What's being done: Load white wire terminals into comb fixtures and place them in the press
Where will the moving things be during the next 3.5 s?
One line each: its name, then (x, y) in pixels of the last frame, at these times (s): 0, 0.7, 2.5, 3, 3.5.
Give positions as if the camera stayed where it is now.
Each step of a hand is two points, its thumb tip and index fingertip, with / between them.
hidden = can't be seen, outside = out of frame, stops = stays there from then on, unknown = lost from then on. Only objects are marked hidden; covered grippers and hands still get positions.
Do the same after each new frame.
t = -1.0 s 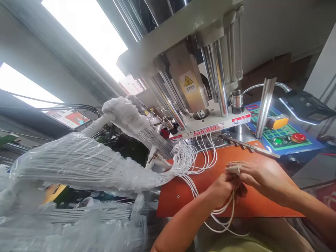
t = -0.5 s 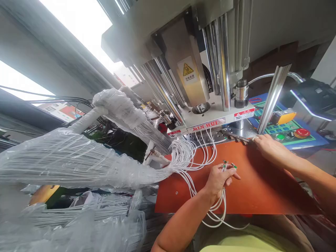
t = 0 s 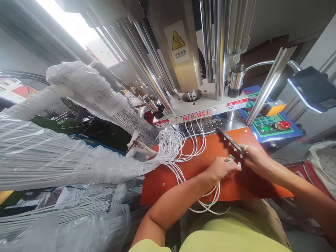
bunch of white wires with terminals: (216, 194) (219, 187) (206, 194) (207, 191) (209, 189)
left hand: (245, 168)/(233, 168) (245, 165)/(235, 163) (211, 156)/(210, 149) (209, 153)/(213, 159) (221, 154)/(224, 153)
right hand: (245, 159)/(237, 152) (244, 161)/(239, 156) (236, 166)/(232, 153) stops

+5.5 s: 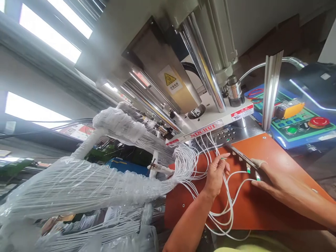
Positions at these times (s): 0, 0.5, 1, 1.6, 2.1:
left hand: (226, 159)/(230, 155) (231, 162)/(230, 160) (237, 165)/(240, 164) (239, 163)/(243, 164) (235, 167)/(231, 164)

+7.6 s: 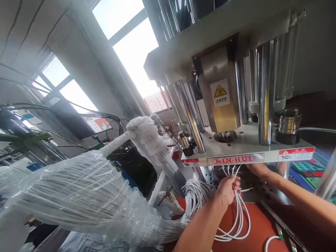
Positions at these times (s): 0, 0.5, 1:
bunch of white wires with molded ends: (239, 206) (229, 226) (203, 208)
left hand: (236, 172)/(238, 179) (218, 192)/(217, 193) (248, 213)/(247, 199)
right hand: (238, 158)/(241, 155) (264, 184)/(261, 183) outside

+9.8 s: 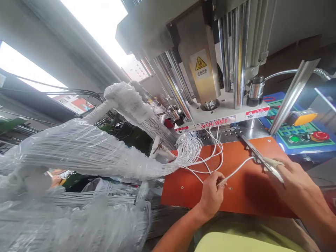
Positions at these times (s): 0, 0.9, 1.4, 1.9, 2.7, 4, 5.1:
metal comb fixture bar: (261, 160) (237, 168) (237, 168) (237, 168) (262, 152) (252, 161) (250, 162)
single white wire with terminal: (223, 181) (212, 197) (209, 203) (218, 217) (219, 204) (225, 214) (214, 203)
left hand: (223, 181)/(224, 183) (207, 204)/(211, 193) (209, 211)/(209, 199) (226, 189)/(214, 165) (241, 165)/(243, 169) (242, 184)/(249, 187) (224, 163)/(222, 162)
right hand: (267, 171)/(261, 165) (233, 166)/(232, 171) unknown

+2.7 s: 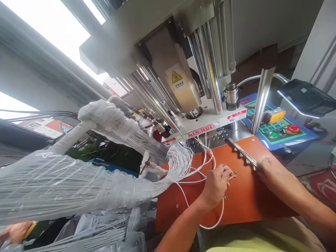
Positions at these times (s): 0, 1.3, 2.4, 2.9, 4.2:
metal comb fixture bar: (248, 157) (240, 169) stops
single white wire with terminal: (218, 221) (225, 232) (214, 219) (215, 227) (216, 231)
single white wire with terminal: hidden hidden (202, 170) (205, 171) (207, 176)
left hand: (232, 172)/(236, 175) (238, 192)/(245, 194) (216, 172)/(215, 171) (226, 183)/(230, 182) (228, 188)/(235, 187)
right hand: (260, 171)/(263, 175) (241, 188)/(235, 178) stops

